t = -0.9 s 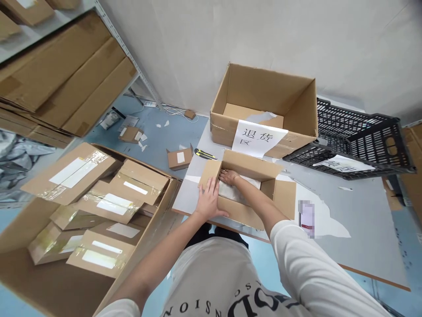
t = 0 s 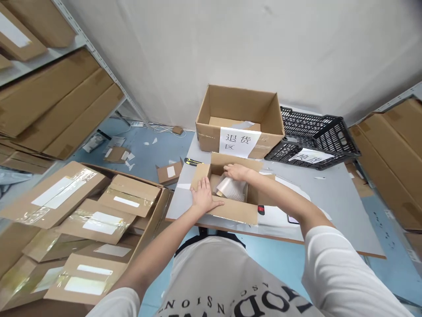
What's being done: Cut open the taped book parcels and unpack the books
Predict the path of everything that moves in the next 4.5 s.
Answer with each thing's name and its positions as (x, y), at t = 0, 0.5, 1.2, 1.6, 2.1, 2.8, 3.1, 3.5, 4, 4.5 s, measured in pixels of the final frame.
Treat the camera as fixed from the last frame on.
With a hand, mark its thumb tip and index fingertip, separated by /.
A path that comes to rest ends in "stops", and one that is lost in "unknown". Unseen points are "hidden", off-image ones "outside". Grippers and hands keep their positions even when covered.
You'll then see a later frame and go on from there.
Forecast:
open small cardboard box: (232, 189) (235, 193) (242, 206) stops
pink and white book: (232, 187) (248, 163) (227, 172) (226, 163) (232, 176) (229, 178) (228, 172) (227, 169) (247, 172) (256, 184)
white foam wrapping sleeve: (232, 186) (243, 170) (228, 185) (226, 170) (229, 182) (229, 176) (238, 171) (234, 165) (198, 158) (144, 169)
left hand: (224, 202)/(208, 178) (227, 182)/(227, 175) (221, 181)/(226, 178) (218, 183)/(224, 167) (186, 167)/(207, 174) (204, 185)/(203, 178) (204, 182)/(204, 176) (200, 177)/(199, 170) (173, 165)/(172, 166) (144, 169)/(156, 170)
right hand: (229, 176)/(228, 177) (267, 169)/(260, 160) (235, 205)/(234, 206) (245, 184)/(245, 177) (271, 165)/(263, 156) (248, 179)/(248, 173) (259, 180)/(256, 180) (247, 178)/(248, 174) (257, 170)/(256, 165) (271, 184)/(268, 179)

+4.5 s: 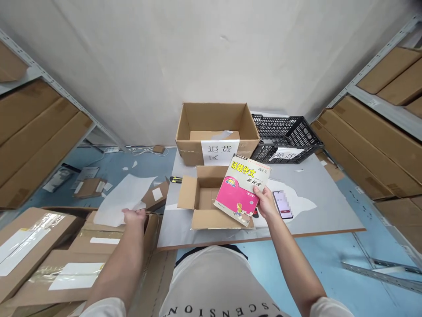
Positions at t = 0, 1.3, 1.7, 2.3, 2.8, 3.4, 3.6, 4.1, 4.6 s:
pink and white book: (242, 189) (223, 193) (235, 181) (216, 185) (223, 187) (227, 182) (230, 178) (216, 177) (216, 182)
left hand: (124, 199)/(139, 197) (209, 197)/(213, 190) (226, 202)/(218, 181) (211, 198)/(213, 187) (210, 196)/(211, 184) (212, 190)/(212, 177) (214, 191)/(209, 179) (215, 196)/(218, 186) (201, 199)/(210, 186)
right hand: (255, 187)/(253, 182) (241, 199)/(235, 190) (242, 192)/(241, 180) (229, 207)/(230, 189) (241, 197)/(236, 187) (243, 191)/(240, 183) (243, 189)/(241, 178) (214, 215)/(214, 193) (237, 194)/(232, 185)

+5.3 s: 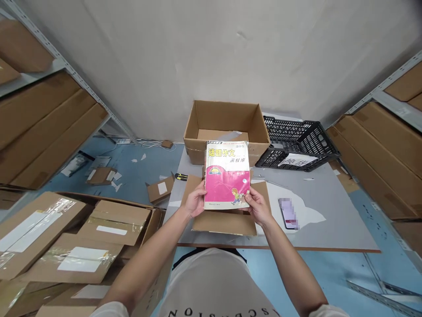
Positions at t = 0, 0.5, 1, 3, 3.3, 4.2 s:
open small cardboard box: (225, 215) (225, 215) (225, 215) (223, 193) (222, 194) (141, 175)
pink and white book: (227, 175) (243, 129) (224, 135) stops
left hand: (208, 192)/(215, 177) (207, 199)/(213, 183) (192, 196)/(196, 183) (198, 218)/(199, 207) (196, 218)/(198, 207) (123, 199)/(119, 187)
right hand: (246, 195)/(241, 186) (254, 138)/(253, 135) (260, 134)/(261, 130) unknown

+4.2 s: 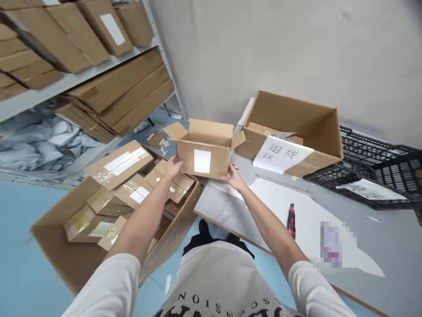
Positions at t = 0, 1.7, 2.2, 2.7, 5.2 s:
open small cardboard box: (204, 150) hidden hidden hidden (206, 164)
taped cardboard parcel with white labels: (121, 164) (116, 164) (115, 165) hidden (268, 201)
left hand: (183, 164)/(182, 153) (91, 188)/(96, 184) unknown

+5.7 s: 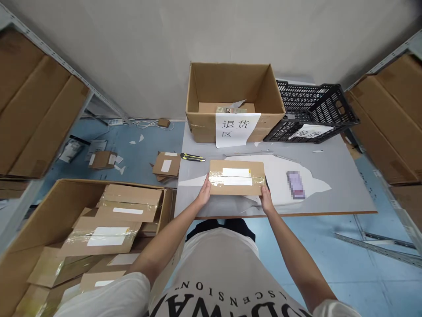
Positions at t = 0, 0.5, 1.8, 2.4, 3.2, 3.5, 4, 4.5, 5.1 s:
left hand: (208, 182)/(210, 174) (205, 187)/(208, 179) (216, 181)/(216, 179) (217, 181)/(216, 177) (216, 200)/(213, 191) (217, 200)/(214, 191) (215, 185)/(213, 181) (218, 180)/(214, 177) (216, 181)/(212, 176)

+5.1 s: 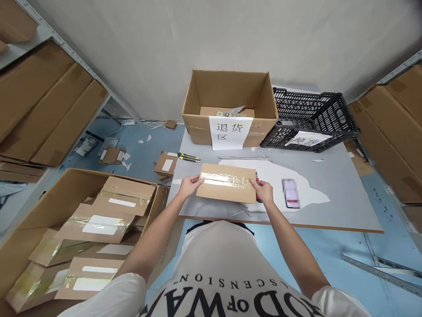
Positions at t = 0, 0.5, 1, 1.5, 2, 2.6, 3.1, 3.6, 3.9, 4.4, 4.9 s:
left hand: (204, 181)/(203, 176) (201, 200)/(201, 190) (201, 191)/(203, 185) (203, 177)/(203, 179) (205, 183)/(206, 177) (202, 204)/(200, 190) (204, 201)/(204, 190) (201, 180)/(201, 182) (203, 173)/(201, 177) (204, 178)/(202, 172) (204, 180)/(198, 171)
right hand: (251, 180)/(253, 185) (247, 207)/(250, 193) (249, 198)/(248, 194) (250, 182)/(250, 188) (249, 180)/(249, 185) (249, 209)/(252, 193) (245, 204)/(246, 193) (250, 185)/(251, 191) (248, 177)/(250, 186) (248, 174)/(250, 180) (265, 175)/(262, 178)

